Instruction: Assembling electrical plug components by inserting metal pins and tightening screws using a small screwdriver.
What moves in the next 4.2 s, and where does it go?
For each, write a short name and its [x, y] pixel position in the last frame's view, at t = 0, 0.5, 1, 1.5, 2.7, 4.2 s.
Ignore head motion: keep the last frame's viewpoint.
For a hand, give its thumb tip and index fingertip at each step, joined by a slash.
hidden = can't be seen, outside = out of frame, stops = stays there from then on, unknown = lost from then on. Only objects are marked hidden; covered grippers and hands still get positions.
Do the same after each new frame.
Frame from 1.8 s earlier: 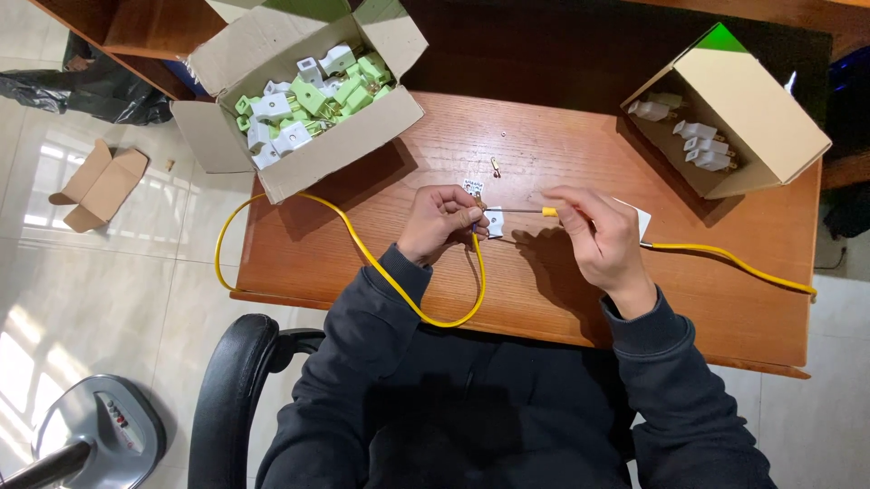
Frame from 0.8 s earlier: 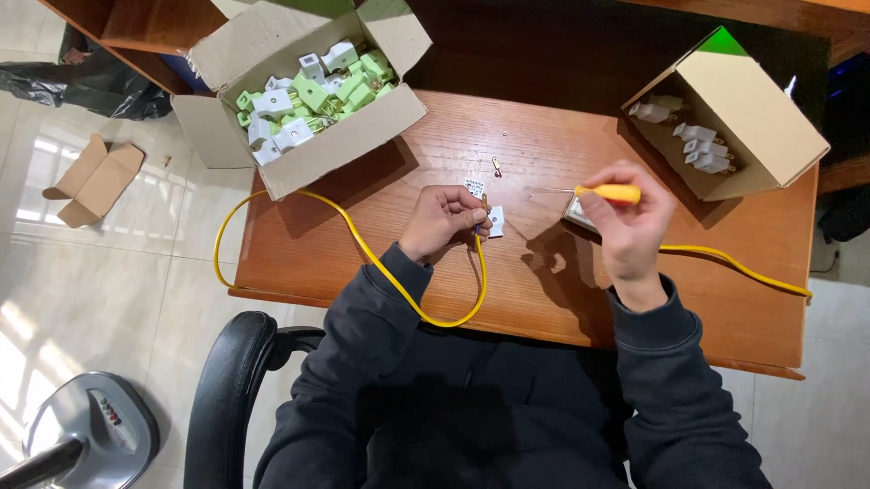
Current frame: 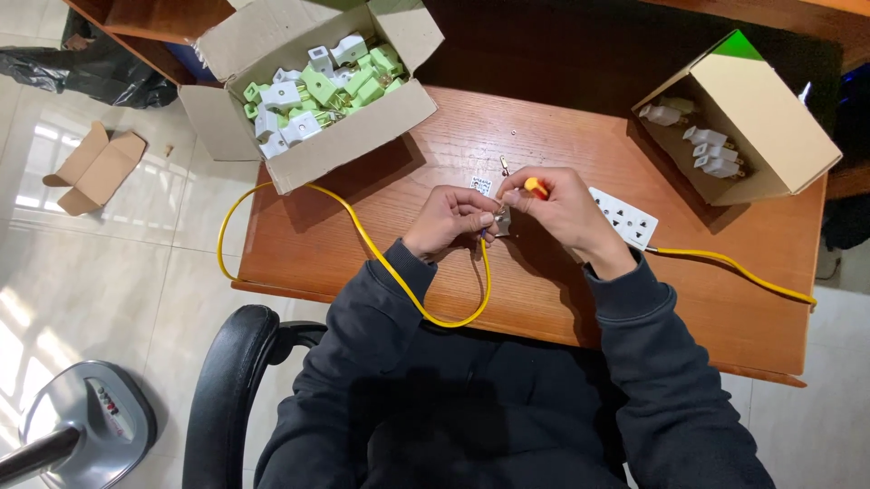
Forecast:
yellow and red screwdriver: [534, 187] [507, 161] [507, 159] [511, 195] [507, 196] [539, 198]
yellow cable: [364, 236] [356, 237] [358, 237] [361, 238] [359, 239] [331, 296]
brass plug pin: [499, 206] hidden hidden hidden hidden [502, 181]
left hand: [496, 219]/[499, 210] [468, 192]/[472, 185] [477, 199]/[480, 183] [489, 216]/[476, 170] [491, 216]/[486, 213] [428, 296]/[417, 283]
right hand: [501, 196]/[495, 191] [505, 172]/[509, 173] [511, 171]/[507, 165] [491, 203]/[489, 201] [486, 197]/[486, 200] [440, 435]/[412, 355]

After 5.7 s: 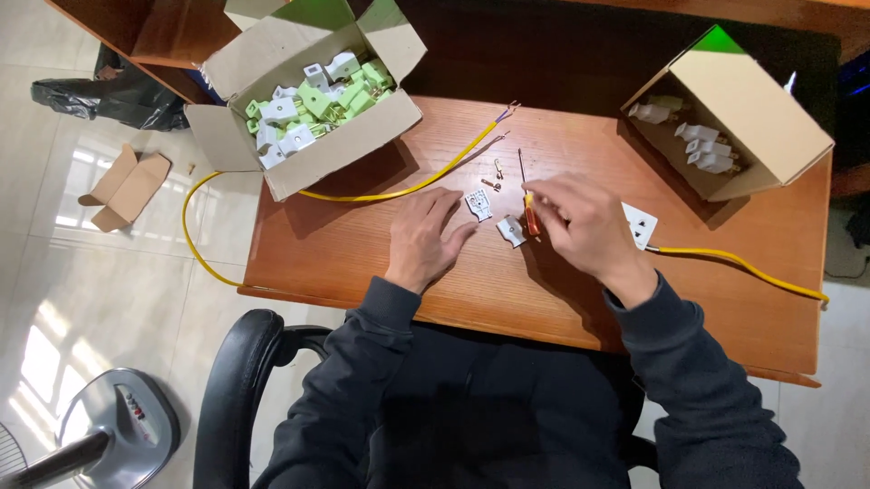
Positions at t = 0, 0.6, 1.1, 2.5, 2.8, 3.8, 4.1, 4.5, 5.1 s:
brass plug pin: [491, 183] [496, 189] [500, 194] hidden hidden hidden hidden [482, 198] [478, 212]
left hand: [478, 222]/[461, 194] [478, 227]/[475, 192] [482, 224]/[477, 184] [483, 223]/[477, 185] [480, 223]/[477, 187] [479, 224]/[483, 198] [478, 224]/[483, 198] [466, 214]/[465, 186] [481, 220]/[479, 201]
right hand: [532, 203]/[525, 192] [492, 193]/[494, 181] [495, 209]/[503, 192] [468, 201]/[483, 201] [470, 202]/[486, 203] [469, 215]/[486, 208] [473, 213]/[488, 209] [479, 208]/[490, 207] [474, 213]/[483, 211]

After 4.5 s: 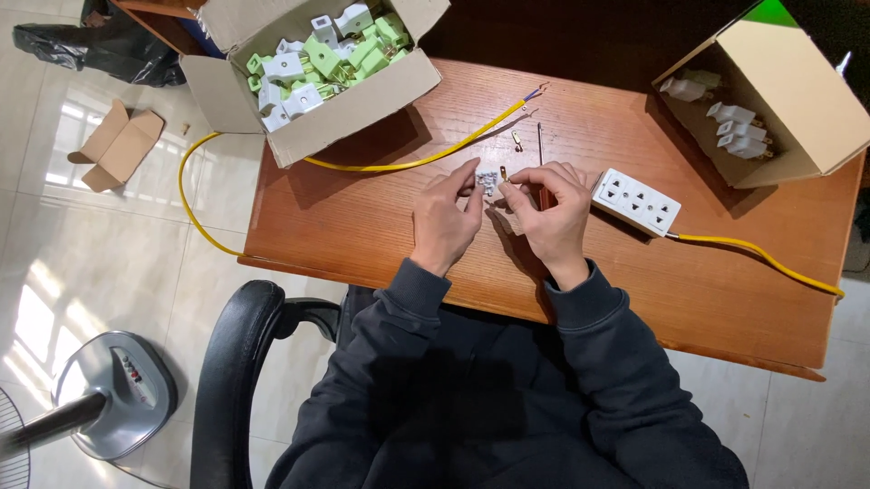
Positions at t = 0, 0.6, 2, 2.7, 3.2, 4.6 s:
yellow and red screwdriver: [542, 163] [542, 163] [548, 186] [546, 186] [545, 191] [552, 191]
brass plug pin: [503, 174] [498, 189] [483, 186] stops
left hand: [482, 190]/[483, 160] [499, 198]/[498, 177] [482, 185]/[481, 175] [482, 187]/[482, 177] [485, 189]/[485, 180] [491, 193]/[490, 183]
right hand: [499, 185]/[511, 184] [493, 190]/[503, 188] [559, 182]/[549, 182] [559, 184]/[548, 185] [554, 191]/[556, 180] [559, 187]/[584, 189]

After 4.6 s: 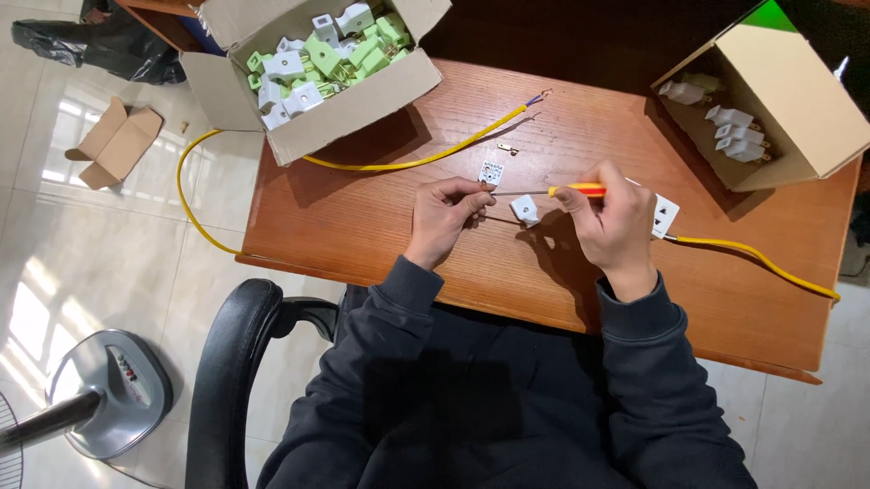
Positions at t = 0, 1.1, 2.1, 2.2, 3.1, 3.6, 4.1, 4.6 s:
yellow and red screwdriver: [553, 192] [575, 154] [528, 208] [528, 210] [581, 195] [585, 210] [559, 193] [554, 202]
brass plug pin: [487, 190] [476, 180] hidden hidden [463, 183] stops
brass plug pin: [507, 148] [507, 148] [491, 197] stops
right hand: [559, 188]/[584, 191] [559, 166]/[561, 170] [493, 200]/[491, 205] [494, 198]/[489, 202] [560, 185]/[550, 195] [587, 195]/[590, 197] [583, 189]/[588, 192] [564, 202]/[575, 193]

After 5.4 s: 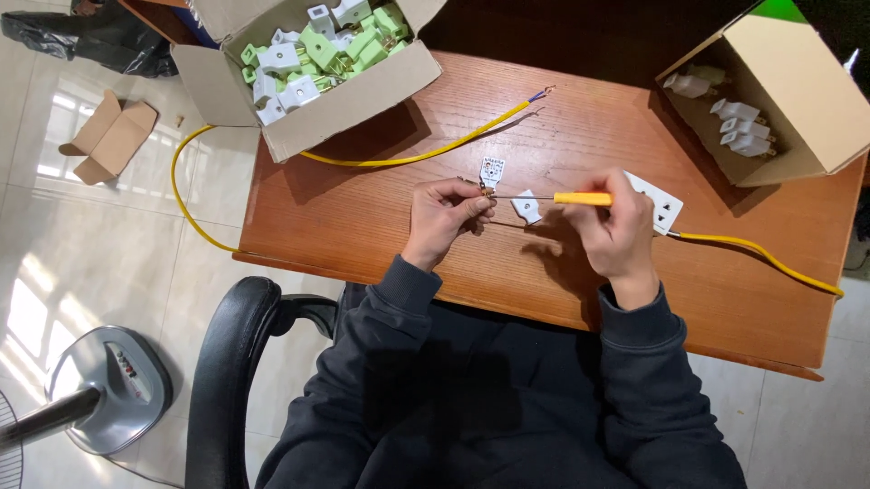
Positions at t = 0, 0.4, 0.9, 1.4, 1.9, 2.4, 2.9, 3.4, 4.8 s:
yellow and red screwdriver: [557, 198] [556, 198] [555, 198] [555, 202] [569, 169] [542, 133] stops
brass plug pin: [488, 194] [487, 193] [487, 194] [488, 196] [485, 181] [495, 194] [499, 164] [501, 173] [502, 187]
right hand: [560, 199]/[584, 198] [566, 194]/[585, 206] [566, 195]/[588, 208] [566, 192]/[583, 210] [565, 173]/[565, 164] [497, 195]/[499, 171] [507, 157]/[504, 157] [514, 163]/[511, 166] [520, 183]/[518, 192]

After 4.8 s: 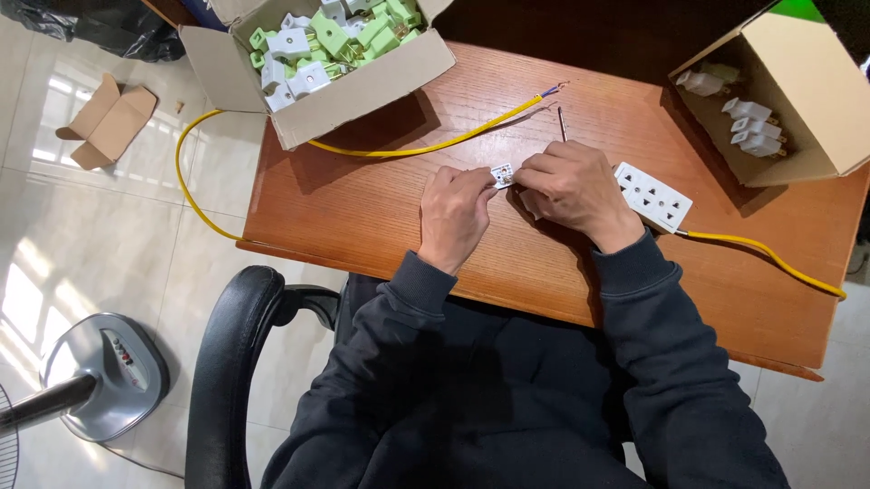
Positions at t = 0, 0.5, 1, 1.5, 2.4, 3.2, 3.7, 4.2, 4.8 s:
white plug cover: [530, 205] [530, 205] [530, 205] [530, 205] [530, 205] [530, 205] [537, 209] [528, 218] [514, 189]
brass plug pin: hidden hidden [473, 173] [478, 174] [505, 173] stops
left hand: [494, 188]/[493, 184] [495, 188]/[493, 182] [452, 178]/[463, 163] [475, 176]/[471, 172] [496, 193]/[491, 172] [493, 192]/[491, 173] [491, 192]/[491, 168] stops
right hand: [529, 176]/[527, 186] [527, 178]/[532, 187] [530, 162]/[533, 168] [510, 173]/[514, 174] [517, 161]/[519, 172] [528, 160]/[517, 169] [540, 214]/[532, 201] [550, 204]/[534, 208] [536, 182]/[527, 175]

